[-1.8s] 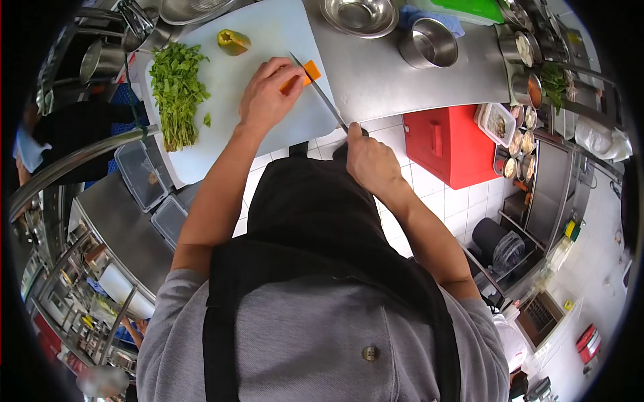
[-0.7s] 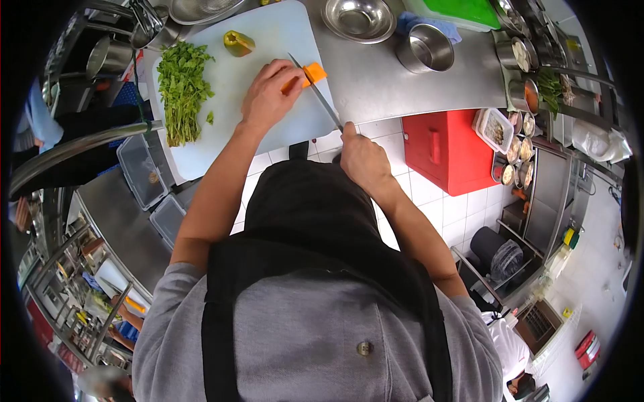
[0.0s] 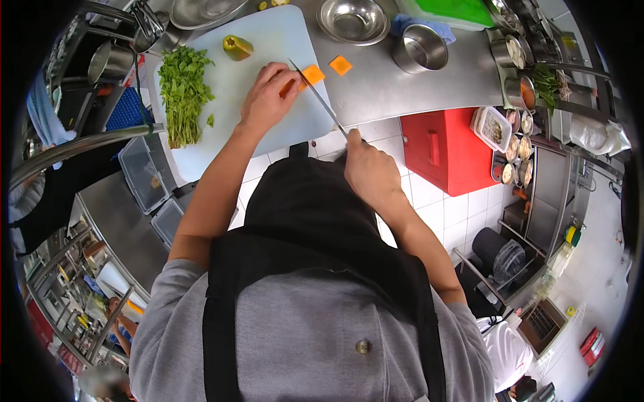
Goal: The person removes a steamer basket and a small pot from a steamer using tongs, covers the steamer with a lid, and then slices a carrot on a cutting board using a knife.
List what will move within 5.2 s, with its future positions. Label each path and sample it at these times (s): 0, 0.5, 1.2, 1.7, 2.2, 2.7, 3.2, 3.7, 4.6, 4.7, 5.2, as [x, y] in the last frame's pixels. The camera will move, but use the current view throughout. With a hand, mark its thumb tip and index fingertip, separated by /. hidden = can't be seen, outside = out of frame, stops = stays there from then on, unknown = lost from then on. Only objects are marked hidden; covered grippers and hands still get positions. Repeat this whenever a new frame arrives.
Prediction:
right hand: [355, 155]/[359, 146] [356, 158]/[361, 151] [357, 161]/[359, 143] [350, 152]/[354, 144] [347, 148]/[349, 136] [353, 159]/[360, 155] [344, 148]/[347, 137] [352, 157]/[360, 155] [350, 159]/[360, 156] [350, 161]/[360, 156] [343, 152]/[347, 143]

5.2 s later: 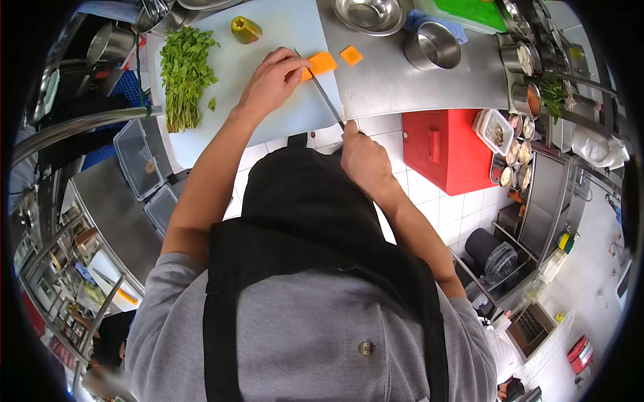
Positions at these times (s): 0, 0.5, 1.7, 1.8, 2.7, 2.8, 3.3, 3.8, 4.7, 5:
right hand: [349, 144]/[354, 135] [356, 154]/[365, 152] [353, 153]/[362, 152] [353, 152]/[362, 152] [352, 145]/[355, 131] [354, 150]/[359, 143] [351, 145]/[352, 128] [350, 146]/[354, 132] [347, 147]/[356, 145] [350, 155]/[359, 152]

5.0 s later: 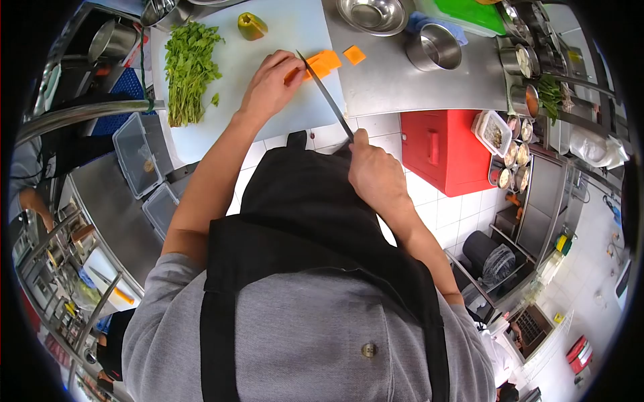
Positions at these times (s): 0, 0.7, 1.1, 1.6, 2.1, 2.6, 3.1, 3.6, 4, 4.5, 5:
kitchen knife: [333, 106] [332, 103] [332, 106] [326, 99] [329, 106] [319, 97] [321, 97] [326, 104] [324, 102] [326, 93] [327, 104]
right hand: [354, 151]/[363, 149] [356, 154]/[362, 147] [360, 159]/[363, 148] [343, 135]/[351, 130] [350, 150]/[359, 150] [340, 139]/[345, 129] [338, 135]/[347, 131] [347, 149]/[357, 145] [341, 142]/[351, 135] [341, 134]/[351, 134] [346, 147]/[356, 146]

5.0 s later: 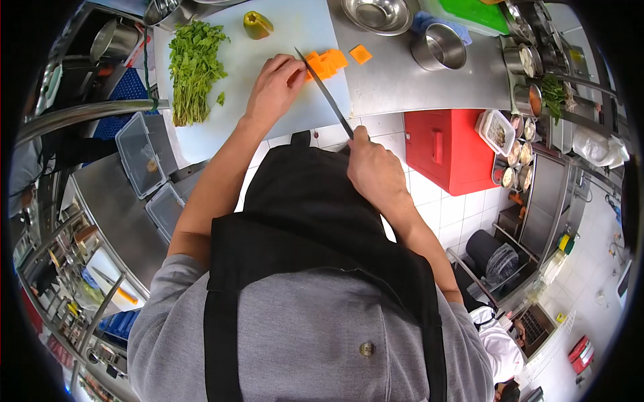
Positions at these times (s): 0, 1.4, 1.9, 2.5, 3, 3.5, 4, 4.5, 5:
kitchen knife: [334, 104] [332, 103] [324, 93] [322, 93] [327, 99] [323, 93] [317, 90] [322, 95] [322, 97]
right hand: [353, 146]/[363, 146] [354, 146]/[362, 144] [345, 138]/[353, 128] [341, 132]/[350, 124] [349, 142]/[358, 139] [351, 140]/[355, 131] [337, 131]/[347, 122] [351, 140]/[355, 131] [348, 143]/[356, 134]

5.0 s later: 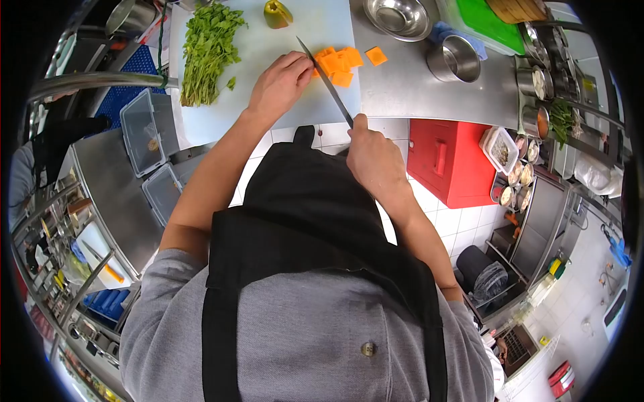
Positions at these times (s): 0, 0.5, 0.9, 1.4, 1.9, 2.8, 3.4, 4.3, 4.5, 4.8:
kitchen knife: [334, 92] [328, 86] [333, 92] [329, 89] [324, 83] [325, 83] [323, 84] [326, 89] [326, 89] [320, 81]
right hand: [355, 141]/[363, 134] [347, 131]/[357, 123] [360, 142]/[364, 130] [352, 139]/[360, 128] [343, 121]/[352, 118] [352, 131]/[354, 120] [343, 125]/[349, 116] [346, 129]/[357, 127] [346, 128]/[358, 126] [343, 125]/[349, 116]

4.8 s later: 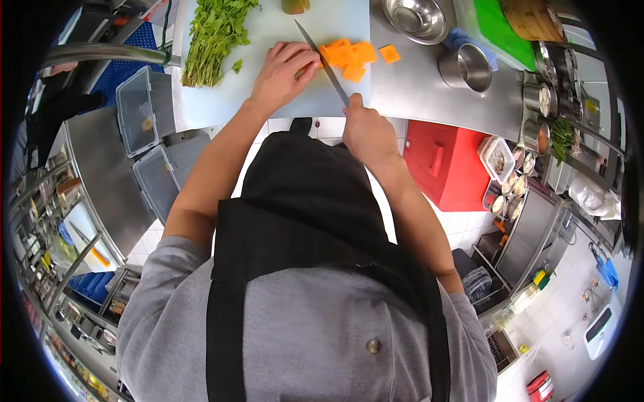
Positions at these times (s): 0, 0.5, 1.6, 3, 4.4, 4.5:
left hand: [316, 64]/[318, 57] [315, 66]/[316, 60] [313, 69]/[315, 63] [308, 69]/[310, 60] stops
right hand: [350, 121]/[358, 112] [345, 116]/[354, 109] [341, 111]/[352, 107] [360, 129]/[366, 120] [354, 111]/[356, 99] [359, 113]/[360, 101]

